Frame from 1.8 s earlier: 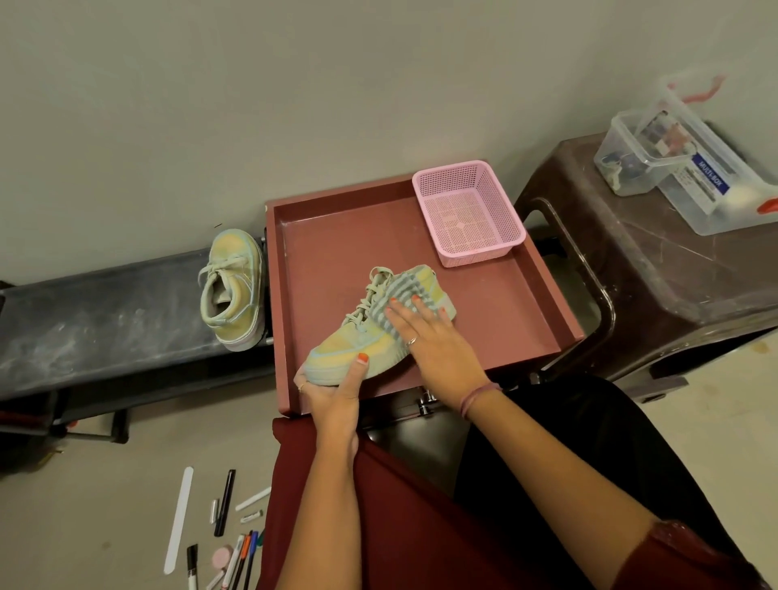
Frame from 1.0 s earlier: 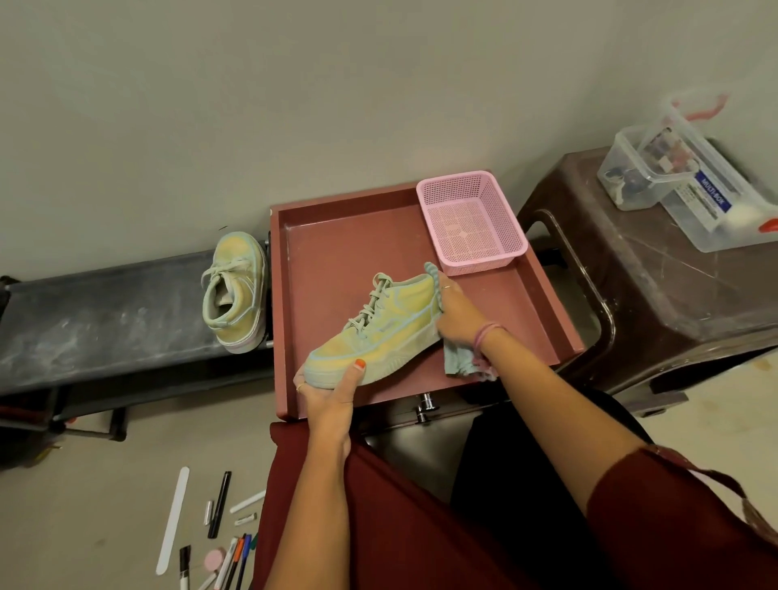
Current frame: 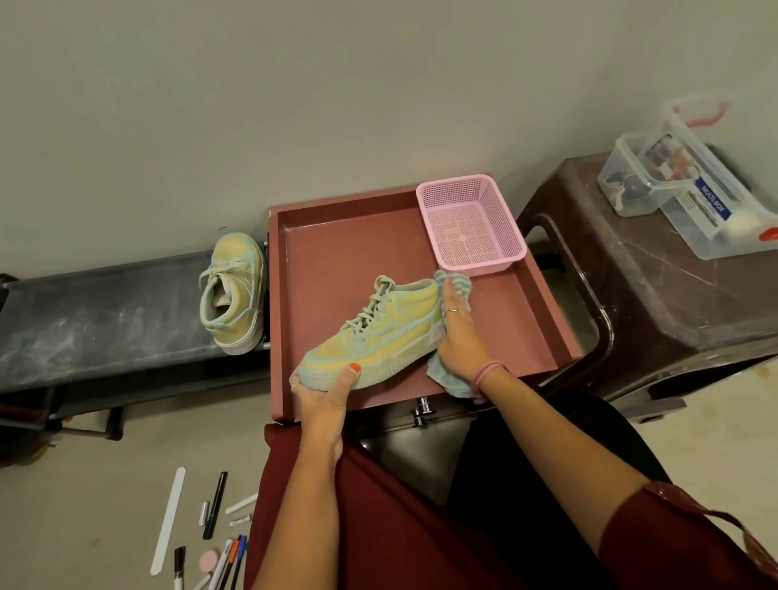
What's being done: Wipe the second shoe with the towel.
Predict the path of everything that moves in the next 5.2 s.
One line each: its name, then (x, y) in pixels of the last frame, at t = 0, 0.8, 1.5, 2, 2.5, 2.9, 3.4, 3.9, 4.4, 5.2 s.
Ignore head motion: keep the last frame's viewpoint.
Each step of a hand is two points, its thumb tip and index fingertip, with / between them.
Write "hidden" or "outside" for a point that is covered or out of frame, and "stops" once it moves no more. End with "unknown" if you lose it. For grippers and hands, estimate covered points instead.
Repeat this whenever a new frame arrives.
yellow and mint sneaker: (376, 336) (378, 336) (356, 343) (428, 324) (444, 350) (416, 353) (379, 318) (394, 320) (379, 323) (351, 333)
blue striped towel: (447, 328) (449, 360) (439, 353) (466, 297) (502, 331) (444, 294) (425, 318) (446, 368) (411, 280) (391, 299)
left hand: (358, 369)/(317, 356) (374, 364)/(291, 356) (405, 361)/(397, 290) (449, 374)/(421, 282) (452, 402)/(430, 312) (444, 394)/(410, 313) (424, 351)/(397, 297) (418, 380)/(372, 298) (416, 378)/(371, 301) (389, 398)/(337, 317)
right hand: (449, 337)/(447, 278) (454, 350)/(436, 298) (438, 350)/(431, 300) (479, 334)/(454, 272) (498, 326)/(449, 291) (459, 363)/(421, 306) (433, 387)/(397, 341) (451, 344)/(415, 282) (433, 346)/(401, 290) (410, 376)/(376, 310)

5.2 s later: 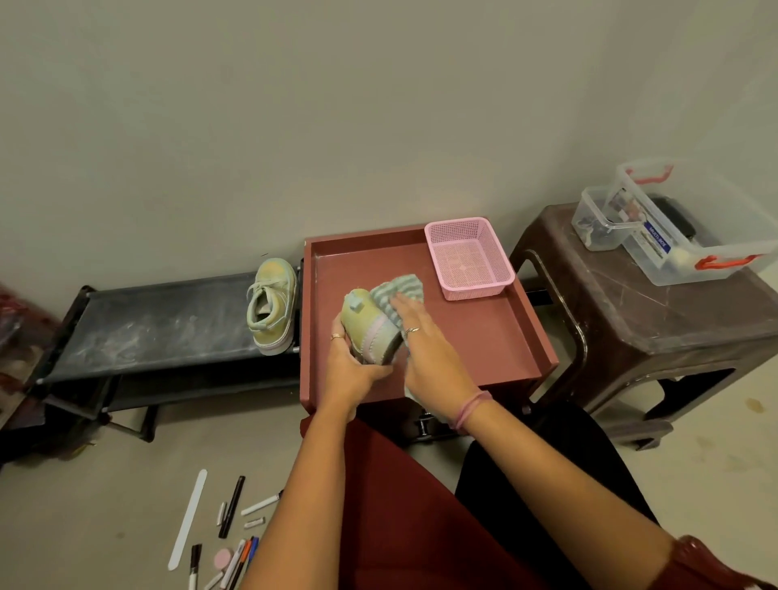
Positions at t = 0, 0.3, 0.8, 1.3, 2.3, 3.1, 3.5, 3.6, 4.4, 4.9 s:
yellow and mint sneaker: (368, 326) (358, 322) (374, 303) (363, 331) (358, 341) (351, 331) (348, 333) (349, 334) (343, 332) (384, 332)
blue striped towel: (399, 296) (390, 308) (403, 342) (380, 293) (402, 374) (395, 381) (395, 365) (399, 371) (376, 338) (339, 337)
left hand: (395, 377)/(358, 315) (396, 369)/(364, 310) (382, 343)/(370, 319) (393, 374)/(361, 312) (375, 389)/(353, 330) (393, 364)/(318, 300) (378, 375)/(338, 308) (378, 375)/(338, 309) (376, 370)/(343, 303) (370, 396)/(345, 337)
right hand: (411, 353)/(388, 304) (395, 350)/(371, 324) (384, 390)/(362, 355) (394, 336)/(368, 292) (398, 350)/(357, 305) (394, 363)/(370, 310) (401, 368)/(373, 316) (405, 372)/(384, 319) (390, 365)/(369, 312) (370, 373)/(338, 323)

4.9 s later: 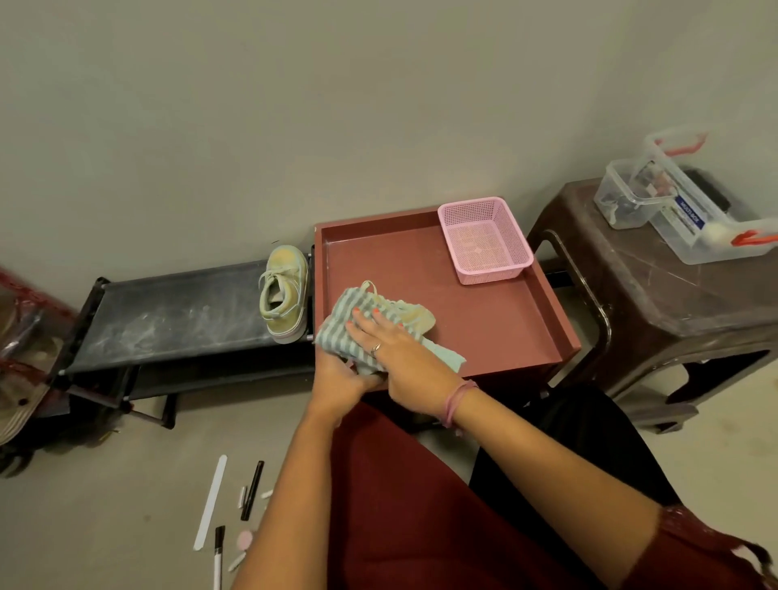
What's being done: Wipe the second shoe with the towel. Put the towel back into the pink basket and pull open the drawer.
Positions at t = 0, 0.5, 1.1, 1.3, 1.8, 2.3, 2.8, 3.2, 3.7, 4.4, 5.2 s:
yellow and mint sneaker: (401, 319) (374, 338) (375, 338) (371, 333) (373, 334) (364, 333) (372, 339) (358, 304) (229, 281) (233, 287) (235, 277)
blue striped towel: (355, 325) (469, 315) (408, 298) (412, 300) (424, 302) (397, 330) (389, 310) (400, 337) (405, 323) (412, 336) (407, 329)
left hand: (388, 384)/(361, 324) (381, 388)/(340, 331) (383, 391)/(351, 322) (380, 383)/(349, 319) (384, 383)/(344, 323) (399, 380)/(355, 322) (361, 321)/(368, 325) (352, 319)/(358, 326) (224, 305)/(221, 310) (233, 314)/(235, 315) (250, 315)/(234, 289)
right hand: (388, 361)/(353, 311) (476, 308)/(464, 291) (434, 333)/(404, 295) (415, 323)/(400, 291) (428, 330)/(419, 300) (409, 364)/(386, 314) (427, 357)/(381, 323) (432, 357)/(389, 351) (416, 325)/(402, 292) (417, 318)/(404, 315) (411, 301)/(398, 306)

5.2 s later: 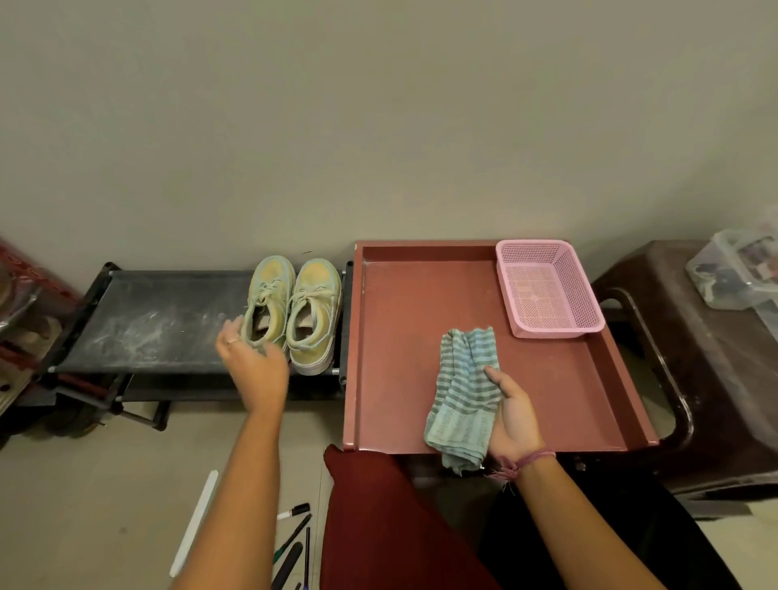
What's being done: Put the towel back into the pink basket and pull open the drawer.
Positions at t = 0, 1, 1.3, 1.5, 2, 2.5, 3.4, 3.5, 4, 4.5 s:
blue striped towel: (463, 397) (618, 450) (612, 448) (627, 461) (692, 491) (706, 487) (674, 464) (661, 420) (620, 387) (574, 277)
left hand: (279, 349)/(264, 316) (577, 372)/(573, 375) (573, 367)/(582, 375) (566, 360)/(580, 367) (656, 358)/(661, 370) (668, 439)/(652, 465) (654, 486)/(607, 426) (655, 463)/(621, 411) (606, 407)/(595, 384) (568, 313)/(561, 298)
right hand: (476, 367)/(452, 363) (641, 379)/(632, 325) (662, 374)/(652, 371) (657, 366)/(653, 371) (668, 348)/(638, 337) (676, 335)/(670, 336) (644, 320)/(616, 328) (674, 290)/(607, 305) (607, 324)/(601, 304) (569, 246)/(559, 227)

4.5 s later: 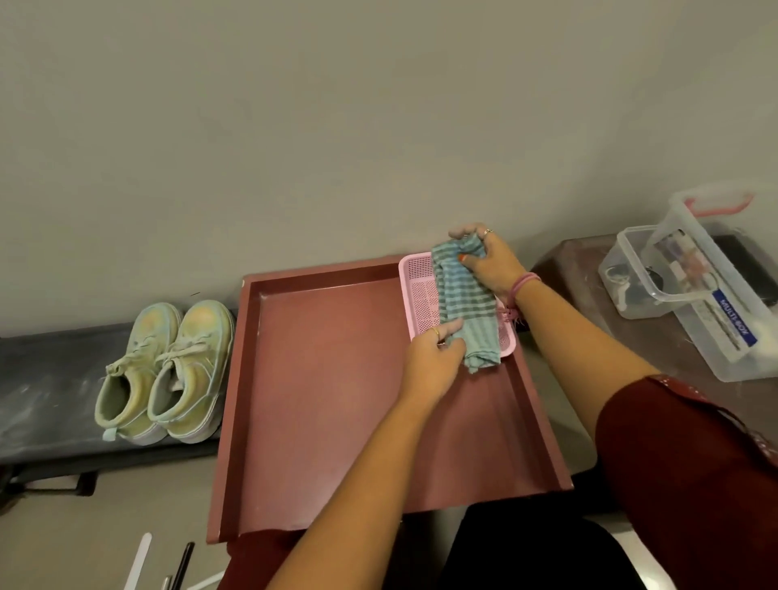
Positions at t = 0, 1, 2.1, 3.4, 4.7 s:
reddish-brown drawer: (393, 525) (393, 525) (393, 525) (388, 515) (402, 567)
left hand: (459, 346)/(458, 325) (473, 340)/(460, 351) (314, 425)/(326, 410) (298, 561)/(310, 532) outside
right hand: (466, 261)/(451, 241) (461, 296)/(441, 277) (453, 418)/(436, 401) (423, 564)/(388, 512) outside

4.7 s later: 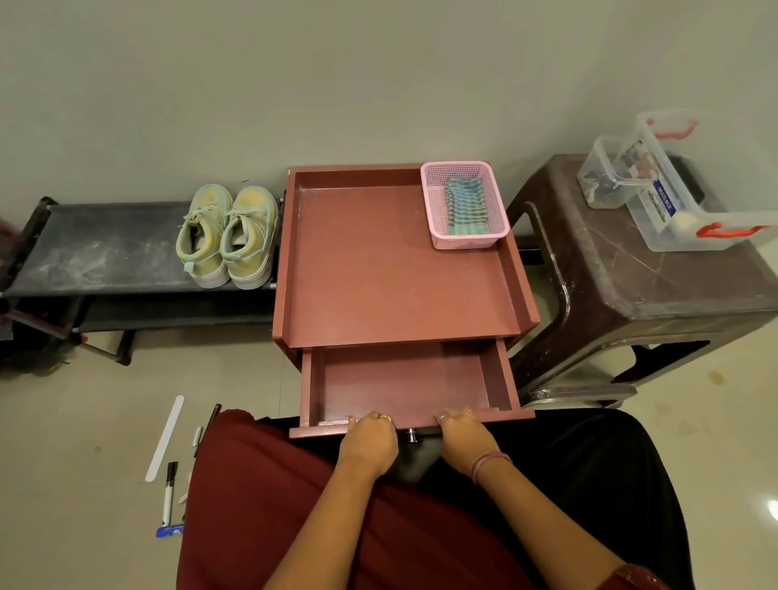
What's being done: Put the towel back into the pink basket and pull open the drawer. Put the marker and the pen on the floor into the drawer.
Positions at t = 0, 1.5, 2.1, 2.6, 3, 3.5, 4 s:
left hand: (381, 426)/(384, 425) (379, 452)/(376, 450) (164, 361)/(178, 351) (94, 467)/(112, 465) (158, 481)/(155, 473) (237, 443)/(234, 426) (236, 435)/(242, 436)
right hand: (449, 428)/(437, 413) (468, 458)/(451, 453) (439, 432)/(438, 429) (227, 362)/(226, 374) (165, 396)/(160, 390) (187, 392)/(180, 388) (183, 405)/(181, 397)

